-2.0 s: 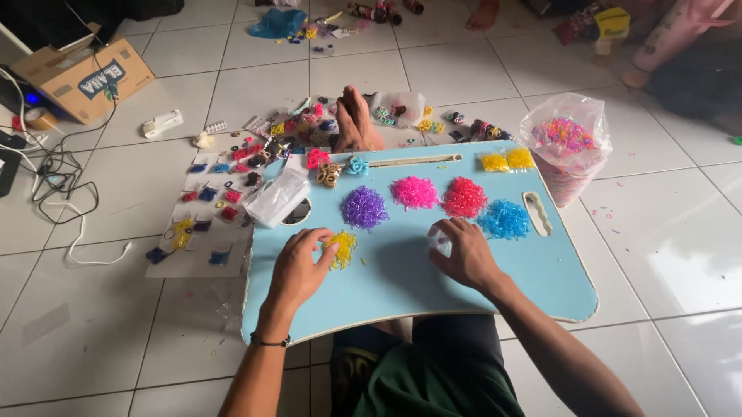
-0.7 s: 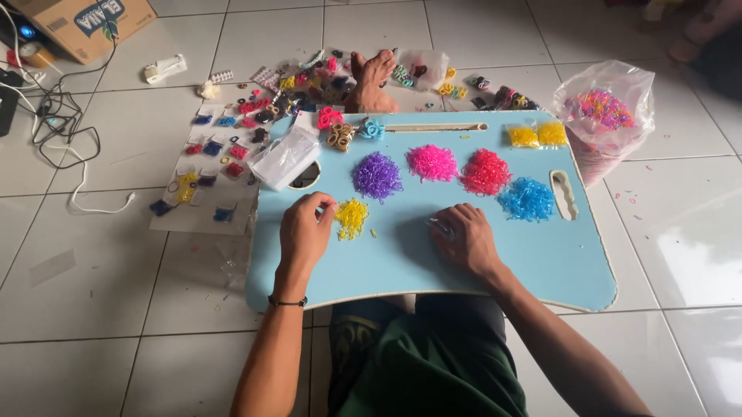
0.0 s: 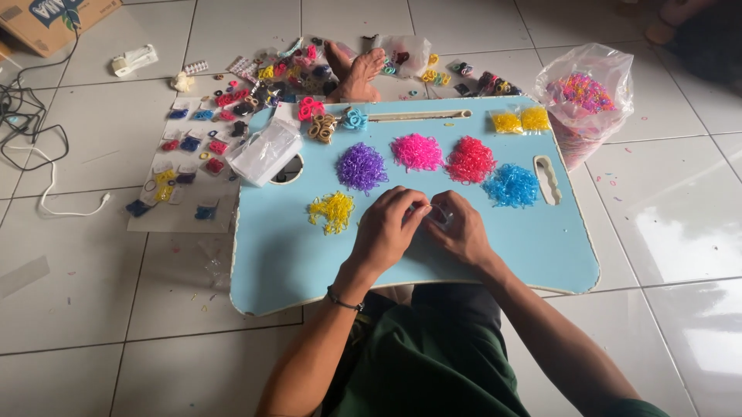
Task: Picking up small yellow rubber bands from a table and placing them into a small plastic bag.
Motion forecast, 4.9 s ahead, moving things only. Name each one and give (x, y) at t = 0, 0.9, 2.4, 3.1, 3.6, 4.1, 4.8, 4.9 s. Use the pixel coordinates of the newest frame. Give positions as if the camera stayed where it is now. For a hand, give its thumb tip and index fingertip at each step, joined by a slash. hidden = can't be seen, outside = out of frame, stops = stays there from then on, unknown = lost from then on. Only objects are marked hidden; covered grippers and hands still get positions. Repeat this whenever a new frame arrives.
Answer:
small clear plastic bag: (438, 215) (501, 125) (421, 207) (428, 200) (427, 200) (431, 197) (425, 199) (425, 205)
left hand: (427, 208)/(428, 204) (377, 217)/(379, 205) (312, 205)/(312, 202) (428, 192)/(428, 189) (372, 172)/(377, 163) (328, 209)/(328, 195) (318, 195)/(318, 191) (313, 191)/(313, 189)
right hand: (422, 224)/(431, 204) (547, 72)/(502, 69) (401, 217)/(413, 204) (407, 213)/(422, 198) (409, 212)/(417, 199) stops

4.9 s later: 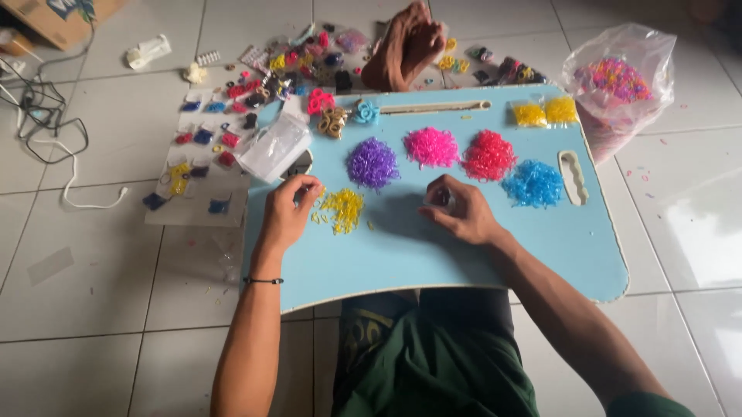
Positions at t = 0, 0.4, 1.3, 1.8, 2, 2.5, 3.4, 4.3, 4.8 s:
small clear plastic bag: (439, 199) (440, 195) (449, 198) (450, 196) (450, 201) (454, 209) (440, 229) (432, 222) (436, 210)
pinch of yellow rubber bands: (320, 190) (318, 182) (449, 197) hidden hidden hidden hidden hidden hidden
left hand: (322, 183)/(322, 181) (317, 180)/(316, 181) (447, 192)/(450, 189) (451, 210)/(449, 205) (451, 206)/(446, 205) (455, 213)/(450, 212) (432, 224)/(444, 229) (422, 216)/(432, 222) (428, 203)/(430, 195)
right hand: (421, 207)/(427, 194) (422, 209)/(428, 194) (427, 210)/(436, 197) (427, 214)/(434, 197) (425, 213)/(433, 198) (439, 225)/(430, 216) (438, 249)/(435, 257) (428, 251)/(411, 257) (416, 240)/(429, 178)

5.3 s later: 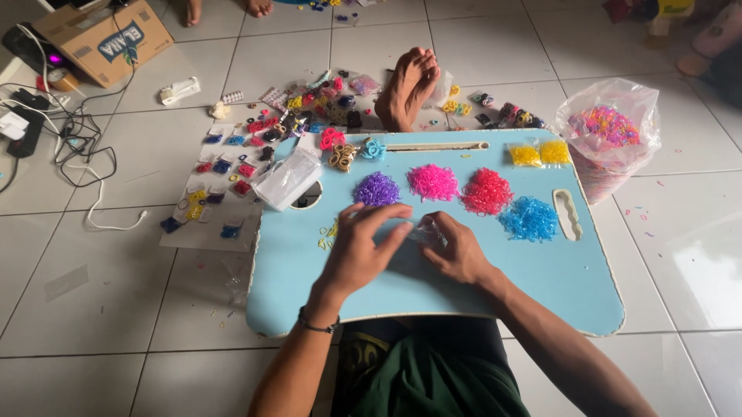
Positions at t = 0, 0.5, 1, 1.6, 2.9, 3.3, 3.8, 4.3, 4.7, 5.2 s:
small clear plastic bag: (430, 234) (416, 236) (417, 235) (416, 235) (429, 232) (426, 233) (424, 233) (422, 233) (426, 236) (427, 250)
pinch of yellow rubber bands: hidden hidden hidden hidden hidden (335, 228) (329, 227) (410, 228) (422, 236) hidden
left hand: (408, 231)/(413, 212) (330, 244)/(324, 234) (340, 254)/(333, 240) (339, 230)/(340, 231) (326, 237)/(320, 222) (336, 233)/(334, 227) (327, 224)/(326, 225) (409, 223)/(407, 223) (415, 226)/(433, 225) (423, 241)/(421, 239)
right hand: (416, 250)/(422, 225) (412, 248)/(419, 231) (412, 247)/(421, 231) (411, 248)/(419, 231) (415, 243)/(420, 233) (414, 243)/(419, 231) (415, 243)/(418, 232) (414, 245)/(419, 233) (416, 247)/(423, 234) (421, 271)/(408, 266)

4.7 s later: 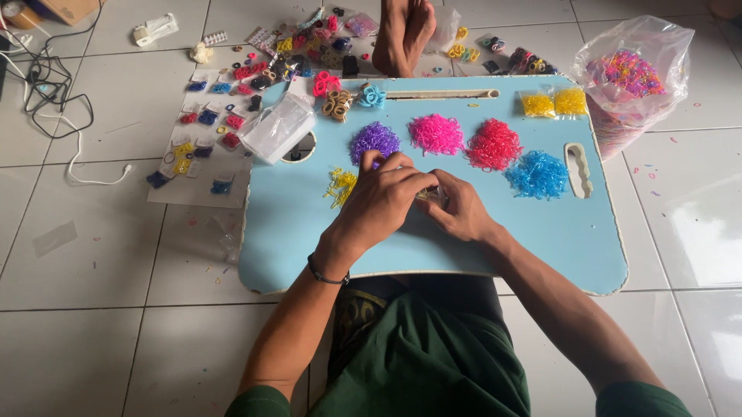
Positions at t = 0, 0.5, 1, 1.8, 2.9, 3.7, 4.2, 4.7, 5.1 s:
pinch of yellow rubber bands: hidden hidden hidden hidden hidden hidden (343, 196) (338, 192) (402, 186)
left hand: (419, 183)/(439, 182) (428, 200)/(425, 197) (408, 187)/(409, 192) (396, 178)/(408, 179) (417, 192)/(422, 185) (419, 189)/(424, 181) (348, 207)/(338, 191) (338, 195)/(334, 195) (397, 187)/(391, 187)
right hand: (419, 206)/(427, 193) (424, 231)/(410, 226) (427, 210)/(412, 223) (428, 198)/(416, 209) (417, 212)/(421, 181) (418, 200)/(427, 177) (410, 206)/(423, 182) (409, 210)/(422, 185) (410, 213)/(420, 190)

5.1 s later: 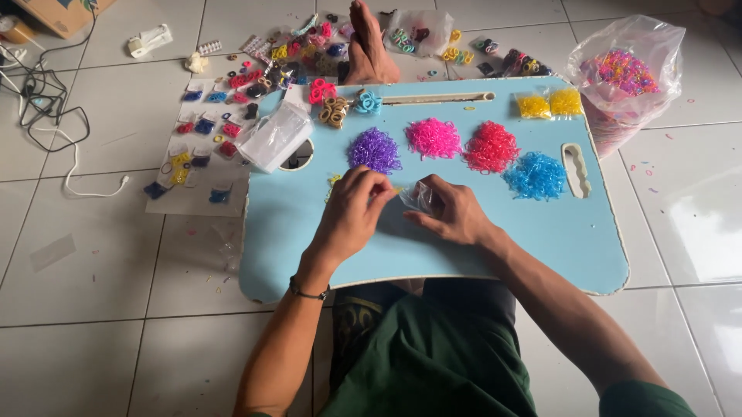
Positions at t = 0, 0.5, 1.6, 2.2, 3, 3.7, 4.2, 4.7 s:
small clear plastic bag: (419, 198) (426, 195) (442, 201) (431, 205) (426, 218) (409, 221) (401, 213) (398, 221)
left hand: (394, 191)/(388, 191) (412, 183)/(421, 177) (356, 206)/(350, 208) (435, 194)/(431, 191) (424, 199)/(417, 200) (401, 223)/(401, 217) (401, 228)/(395, 207) (401, 232)/(400, 211)
right hand: (408, 216)/(418, 194) (414, 216)/(422, 192) (425, 210)/(425, 201) (415, 220)/(428, 210) (419, 220)/(410, 211) (421, 205)/(419, 194) (425, 194)/(429, 174) (422, 219)/(408, 222)

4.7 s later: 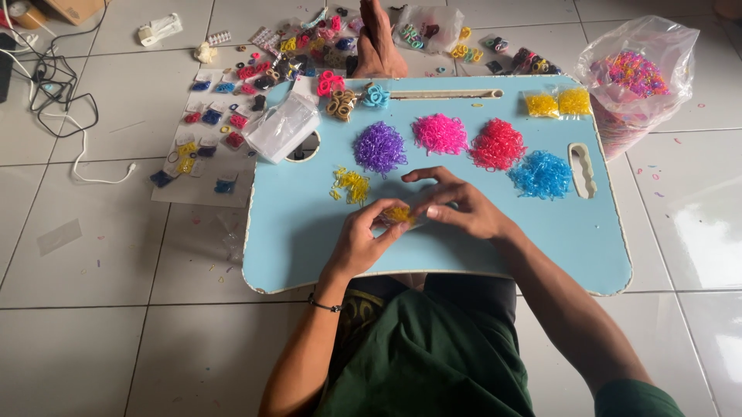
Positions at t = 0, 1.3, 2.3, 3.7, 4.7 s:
small clear plastic bag: (402, 214) (398, 218) (414, 222) (411, 220) (405, 180)
left hand: (405, 226)/(404, 205) (408, 229)/(407, 207) (404, 230)/(407, 206) (423, 223)/(424, 212) (413, 190)/(414, 173)
right hand: (427, 214)/(412, 216) (414, 225)/(399, 224) (408, 251)/(391, 228) (424, 217)/(413, 213) (428, 171)/(408, 182)

